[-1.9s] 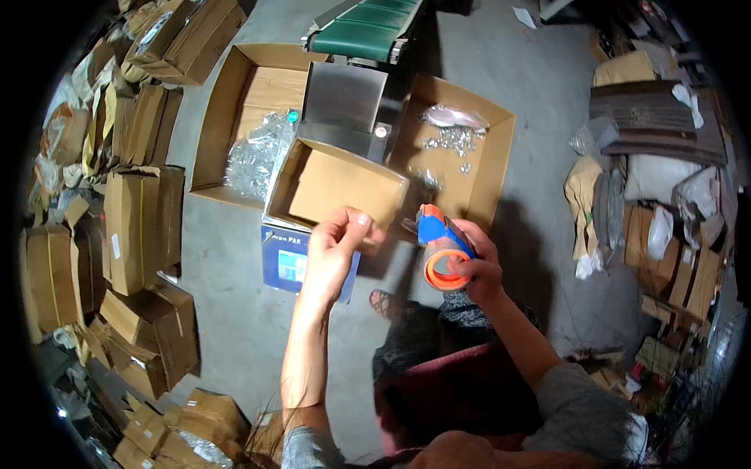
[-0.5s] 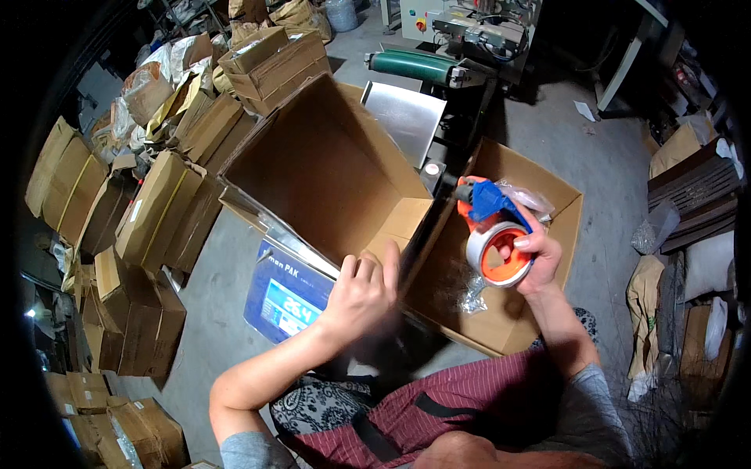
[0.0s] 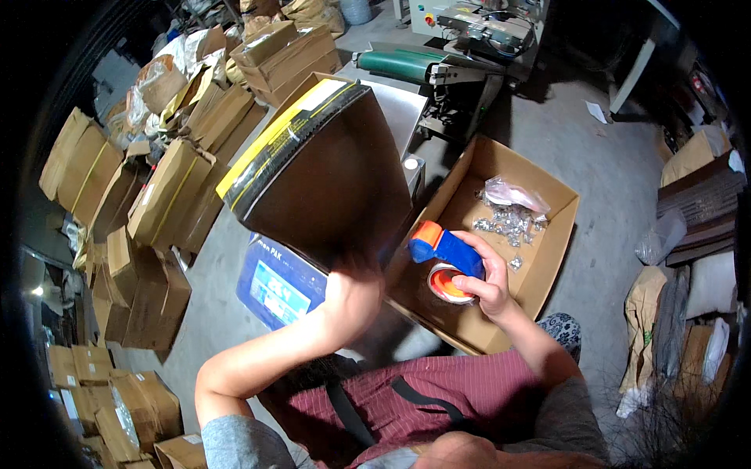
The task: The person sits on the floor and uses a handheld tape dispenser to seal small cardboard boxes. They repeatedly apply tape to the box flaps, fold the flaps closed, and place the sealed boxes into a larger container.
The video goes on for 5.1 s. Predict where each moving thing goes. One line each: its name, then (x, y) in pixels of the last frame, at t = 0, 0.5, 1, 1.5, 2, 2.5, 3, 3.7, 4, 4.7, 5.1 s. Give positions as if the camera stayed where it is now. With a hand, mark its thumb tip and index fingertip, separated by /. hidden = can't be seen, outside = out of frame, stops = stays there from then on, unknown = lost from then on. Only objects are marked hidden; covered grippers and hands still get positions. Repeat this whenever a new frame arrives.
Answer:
blue and orange tape dispenser: (448, 258) (460, 254) (448, 247) (432, 230) (405, 235) (401, 276) (412, 281) (403, 277) stops
small black and yellow cardboard box: (319, 174) (325, 181) (357, 176) (356, 172) (321, 160) (317, 162) (316, 162) (315, 163) (317, 163) (300, 168) (302, 170)
left hand: (371, 285)/(370, 249) (397, 249)/(378, 228) (396, 212)/(396, 210) (394, 211)/(393, 195) (369, 215)/(361, 203) (362, 198)/(350, 197) (362, 211)/(349, 208) (364, 215)/(350, 217) (369, 221)/(356, 212) (362, 218)/(358, 213) (357, 216)/(352, 216)
right hand: (457, 281)/(453, 236) (466, 278)/(468, 232) (453, 274)/(458, 225) (437, 252)/(444, 201) (407, 261)/(414, 205) (402, 307)/(420, 264) (414, 313)/(446, 259) (399, 306)/(438, 249) (397, 308)/(441, 246) (400, 307)/(453, 249) (394, 306)/(455, 248)

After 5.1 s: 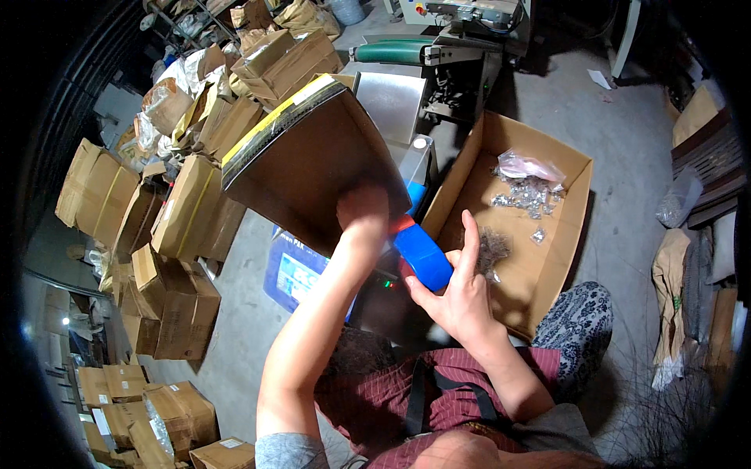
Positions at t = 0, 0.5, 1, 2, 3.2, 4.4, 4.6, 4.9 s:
blue and orange tape dispenser: (420, 253) (419, 245) (406, 217) (591, 313) (590, 359) (536, 301) (537, 278) (538, 251)
small black and yellow cardboard box: (317, 164) (312, 158) (317, 165) (479, 233) (499, 335) (464, 285) (402, 239) (306, 230)
left hand: (375, 201)/(370, 202) (376, 196)/(370, 199) (360, 210)/(364, 185) (505, 249)/(510, 225) (523, 312)/(525, 281) (479, 267)/(473, 231) (417, 384)/(310, 241) (396, 217)/(379, 198)
right hand: (417, 280)/(470, 216) (419, 273)/(463, 210) (413, 251)/(439, 193) (588, 352)/(605, 311) (604, 392)/(610, 379) (509, 322)/(506, 263) (529, 291)/(538, 236) (544, 271)/(546, 222)

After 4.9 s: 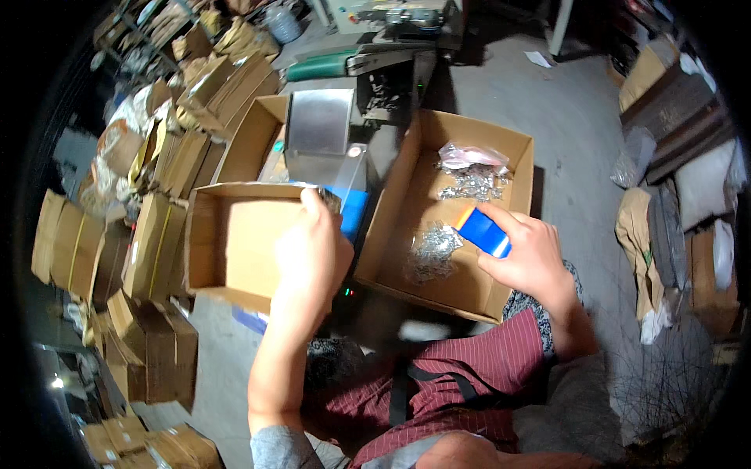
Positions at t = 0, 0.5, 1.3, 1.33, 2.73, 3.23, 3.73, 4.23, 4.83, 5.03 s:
blue and orange tape dispenser: (482, 232) (430, 195) (382, 204) (389, 204) (349, 271) (391, 321) (424, 354) (419, 399) (433, 335) (402, 342)
small black and yellow cardboard box: (261, 249) (273, 209) (273, 209) (273, 209) (279, 255) (288, 258) (309, 275) (316, 335) (340, 340) (341, 341)
left hand: (339, 223)/(321, 207) (339, 189)/(317, 187) (314, 189)/(312, 201) (311, 190)/(311, 199) (284, 251)/(291, 267) (322, 281)/(323, 297) (345, 308)/(342, 316) (360, 347)/(361, 352) (391, 332)/(394, 336) (382, 327)/(391, 336)
right hand: (491, 250)/(486, 203) (452, 220)/(448, 161) (400, 227)/(392, 170) (404, 228)/(395, 171) (363, 289)/(366, 237) (396, 355)/(413, 289) (442, 381)/(444, 329) (438, 449)/(435, 406) (417, 369)/(477, 223) (401, 383)/(416, 244)

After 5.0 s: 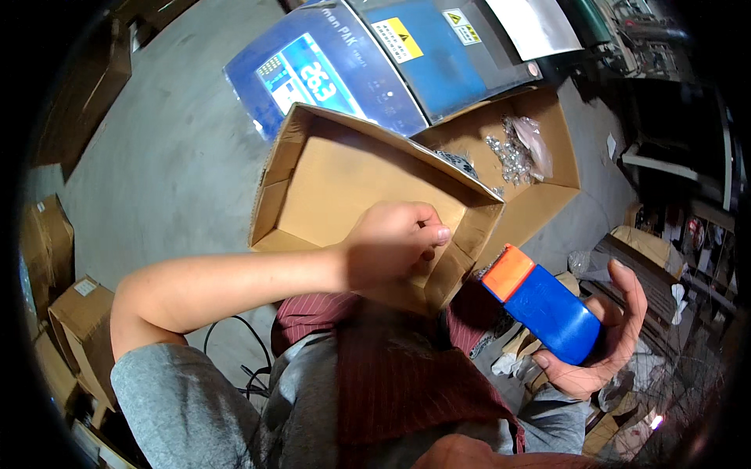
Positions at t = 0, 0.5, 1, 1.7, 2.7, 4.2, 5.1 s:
blue and orange tape dispenser: (543, 305) (521, 300) (503, 293) (529, 300) (525, 297) (517, 299) (505, 323)
small black and yellow cardboard box: (370, 209) (358, 205) (365, 205) (387, 217) (401, 225) (402, 246) (469, 218)
left hand: (444, 235)/(436, 246) (448, 237)/(431, 253) (442, 233)/(435, 232) (446, 235)/(424, 235) (452, 256)/(425, 260) (447, 320)/(438, 271) (455, 303)/(474, 251)
right hand: (537, 347)/(622, 263) (509, 347)/(603, 242) (502, 336)/(564, 229) (526, 328)/(584, 244) (535, 322)/(565, 263) (526, 325)/(549, 275) (501, 355)/(567, 286)

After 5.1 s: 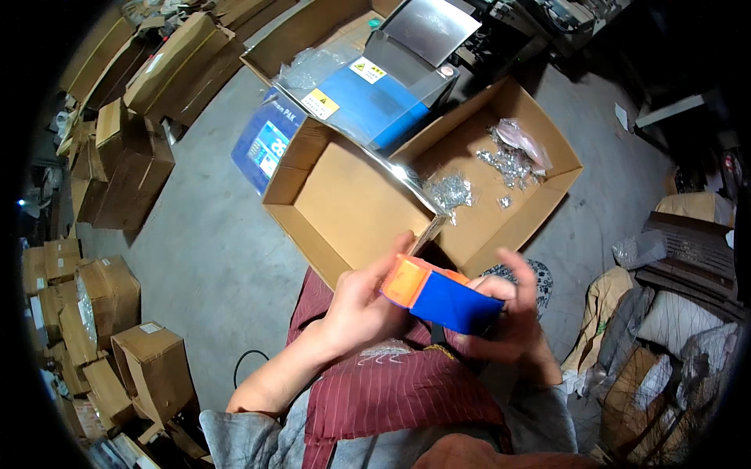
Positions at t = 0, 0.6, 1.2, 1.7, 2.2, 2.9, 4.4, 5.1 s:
blue and orange tape dispenser: (444, 299) (466, 280) (500, 294) (444, 220) (440, 243) (460, 270) (520, 214) (516, 253)
small black and yellow cardboard box: (352, 205) (353, 192) (339, 169) (330, 169) (319, 193) (342, 230) (344, 159) (330, 155)
left hand: (397, 289)/(407, 241) (419, 261)/(419, 227) (373, 228)/(376, 192) (367, 229)/(376, 182) (348, 204)/(342, 204) (361, 242)/(359, 220) (414, 209)/(416, 172) (369, 159)/(388, 182)
right hand: (461, 340)/(505, 246) (464, 319)/(480, 252) (506, 322)/(514, 285) (454, 251)/(447, 210) (454, 278)/(443, 241) (465, 302)/(458, 260) (513, 229)/(565, 187) (520, 301)/(565, 235)

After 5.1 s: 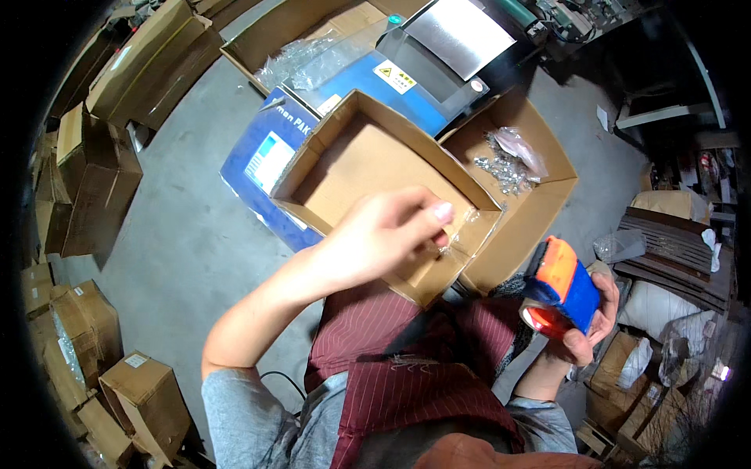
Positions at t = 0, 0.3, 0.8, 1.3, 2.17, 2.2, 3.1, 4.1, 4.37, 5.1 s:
blue and orange tape dispenser: (562, 291) (538, 299) (545, 344) (528, 333) (518, 333) (517, 331) (520, 333) (580, 336) (589, 329) (569, 277)
small black and yellow cardboard box: (385, 193) (385, 193) (387, 194) (386, 196) (383, 203) (383, 203) (390, 206) (552, 264) (556, 266) (497, 213)
left hand: (450, 208)/(452, 225) (484, 228)/(479, 272) (438, 258)/(411, 252) (419, 251)/(416, 252) (420, 246)/(412, 244) (420, 247)/(411, 245) (428, 263)/(420, 253) (527, 348)/(552, 260) (586, 281)/(551, 278) (508, 210)/(504, 212)
right hand: (571, 335)/(599, 273) (543, 345)/(574, 279) (540, 385)/(575, 334) (525, 369)/(550, 317) (513, 367)/(543, 319) (512, 366)/(542, 319) (509, 367)/(552, 319) (571, 359)/(597, 360) (584, 368)/(605, 324) (570, 303)/(567, 260)

